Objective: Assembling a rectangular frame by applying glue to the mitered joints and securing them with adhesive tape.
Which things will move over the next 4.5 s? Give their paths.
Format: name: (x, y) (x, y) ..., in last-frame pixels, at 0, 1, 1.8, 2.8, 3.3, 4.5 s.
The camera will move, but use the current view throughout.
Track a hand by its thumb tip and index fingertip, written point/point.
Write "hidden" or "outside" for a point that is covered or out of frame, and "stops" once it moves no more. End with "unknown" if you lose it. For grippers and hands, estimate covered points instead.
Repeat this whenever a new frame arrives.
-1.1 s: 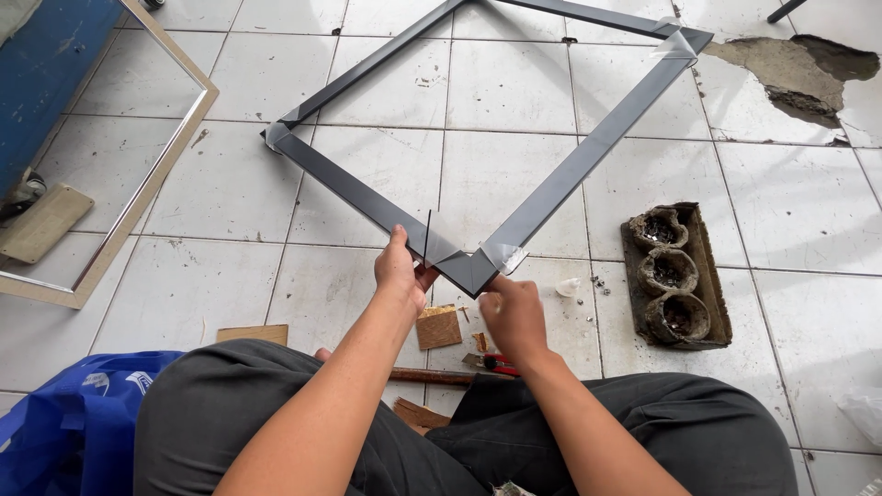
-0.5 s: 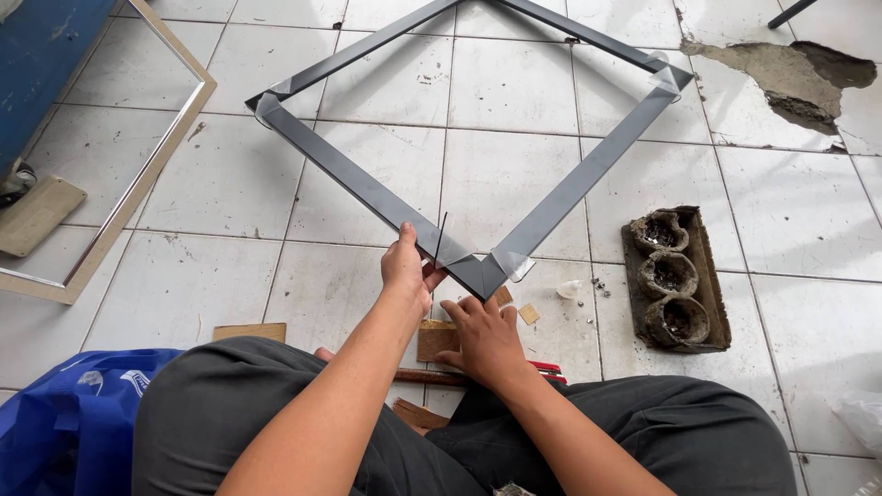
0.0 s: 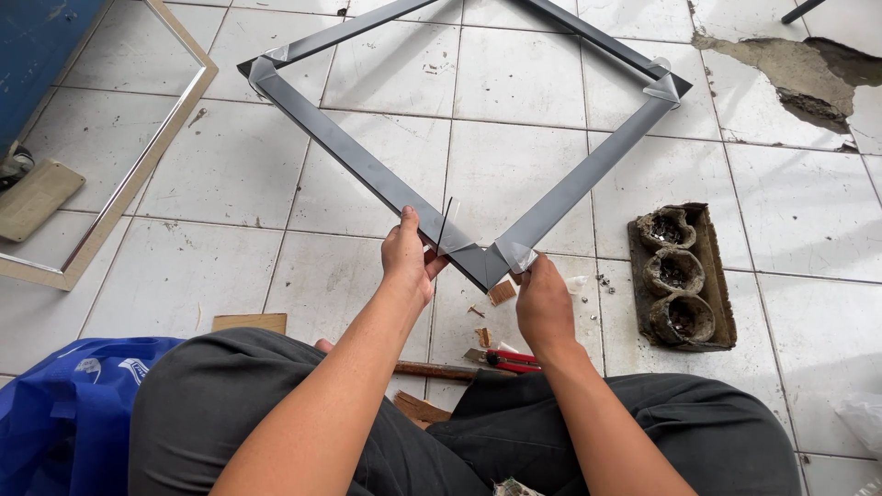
small square wooden block: (500, 292) (463, 290) (485, 293) (486, 303) stops
right hand: (522, 278)/(519, 278) (485, 294)/(489, 288) (471, 300)/(498, 272) (522, 277)/(510, 293) (568, 229)/(523, 224) (560, 244)/(521, 254)

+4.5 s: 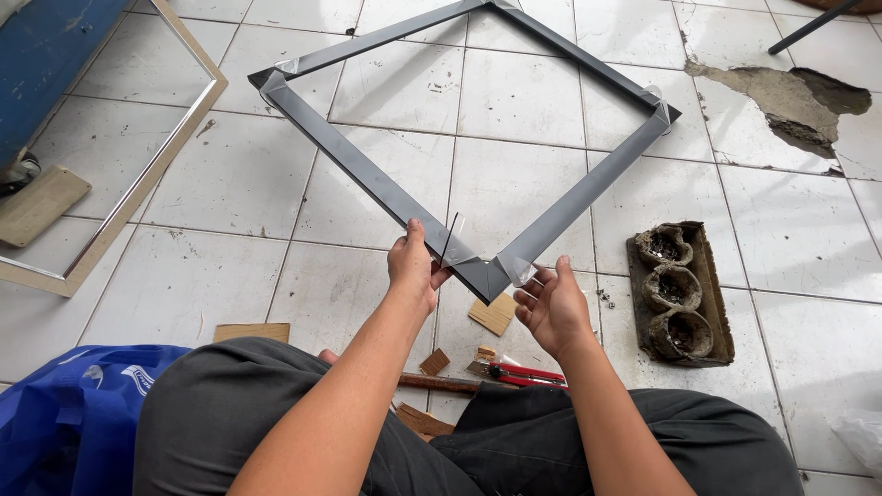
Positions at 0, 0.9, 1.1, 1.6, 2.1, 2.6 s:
dark gray rectangular frame: (475, 127) (475, 127) (475, 127) (481, 128) (492, 129) (500, 128)
left hand: (412, 221)/(424, 235) (409, 223)/(422, 237) (411, 224)/(424, 238) (506, 295)/(481, 287) (488, 279)/(475, 275) (438, 244)/(449, 247)
right hand: (562, 260)/(524, 269) (487, 302)/(491, 299) (513, 275)/(491, 286) (511, 264)/(513, 286) (521, 260)/(523, 280) (517, 257)/(513, 272)

